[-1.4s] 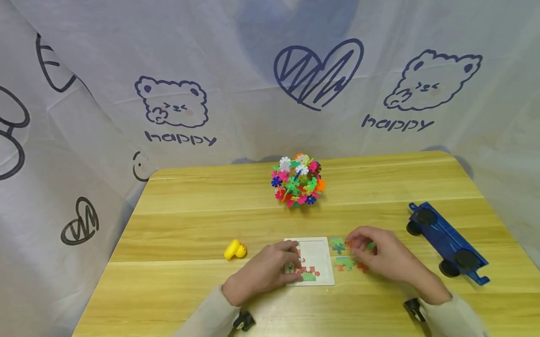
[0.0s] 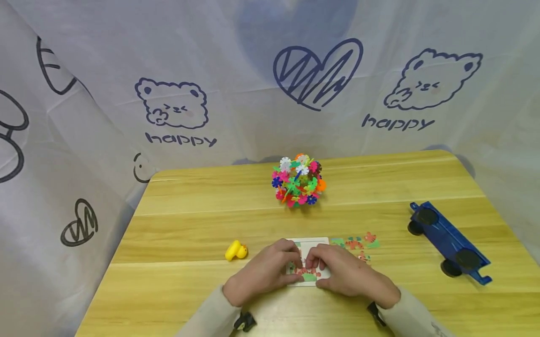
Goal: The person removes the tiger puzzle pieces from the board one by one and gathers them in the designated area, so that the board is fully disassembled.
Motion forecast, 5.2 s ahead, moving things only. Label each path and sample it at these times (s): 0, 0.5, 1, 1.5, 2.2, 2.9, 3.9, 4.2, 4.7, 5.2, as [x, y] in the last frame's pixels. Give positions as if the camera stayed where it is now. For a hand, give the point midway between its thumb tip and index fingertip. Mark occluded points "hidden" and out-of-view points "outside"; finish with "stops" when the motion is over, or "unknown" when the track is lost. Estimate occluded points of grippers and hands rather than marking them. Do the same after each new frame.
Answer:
orange and green puzzle edge piece: [310, 275] [310, 275] [309, 273] [331, 259] [365, 255] [384, 261] stops
right hand: [308, 272] [308, 270] [308, 266] [328, 254] [360, 246] [375, 252] [374, 247] [361, 237] [316, 237] [292, 241]

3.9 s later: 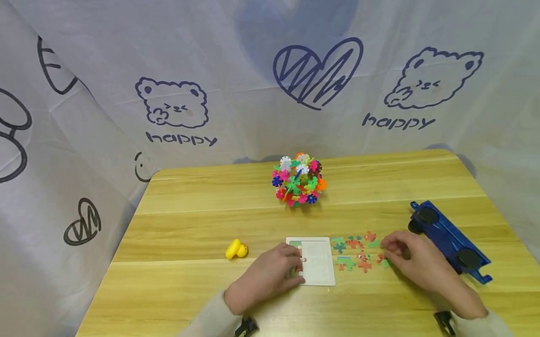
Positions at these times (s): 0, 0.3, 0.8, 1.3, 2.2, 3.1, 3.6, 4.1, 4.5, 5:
right hand: [374, 246] [361, 236] [316, 236] [292, 240] stops

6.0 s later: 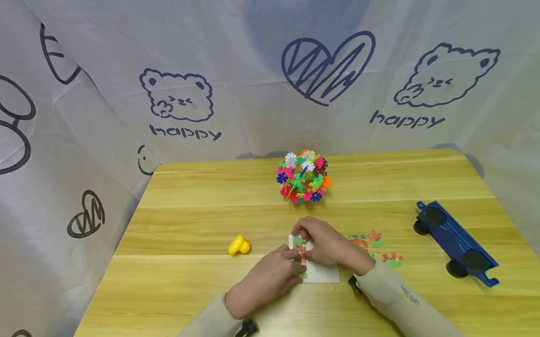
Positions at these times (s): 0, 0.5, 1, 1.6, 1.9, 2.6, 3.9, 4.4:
green puzzle corner piece with orange tab: [299, 242] [305, 237] [335, 238] [360, 262] [357, 278] stops
right hand: [296, 240] [299, 232] [327, 233] [348, 256] [345, 266] [344, 271] [317, 257] [300, 250]

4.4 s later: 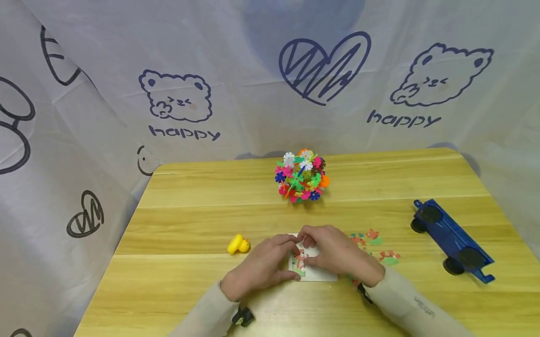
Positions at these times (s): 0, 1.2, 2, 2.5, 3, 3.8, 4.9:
orange and white tiger puzzle piece: [300, 256] [301, 247] [355, 254] [369, 271] [373, 279] hidden hidden
right hand: [298, 249] [300, 241] [346, 248] [362, 263] [366, 268] [350, 261] [300, 254]

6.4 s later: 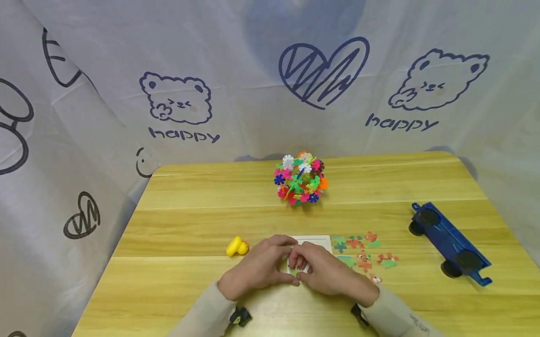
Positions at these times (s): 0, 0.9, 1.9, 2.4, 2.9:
light green puzzle corner piece: [296, 271] [326, 258] [382, 268] [390, 278] [393, 280]
right hand: [292, 266] [323, 254] [375, 262] [382, 274] unknown

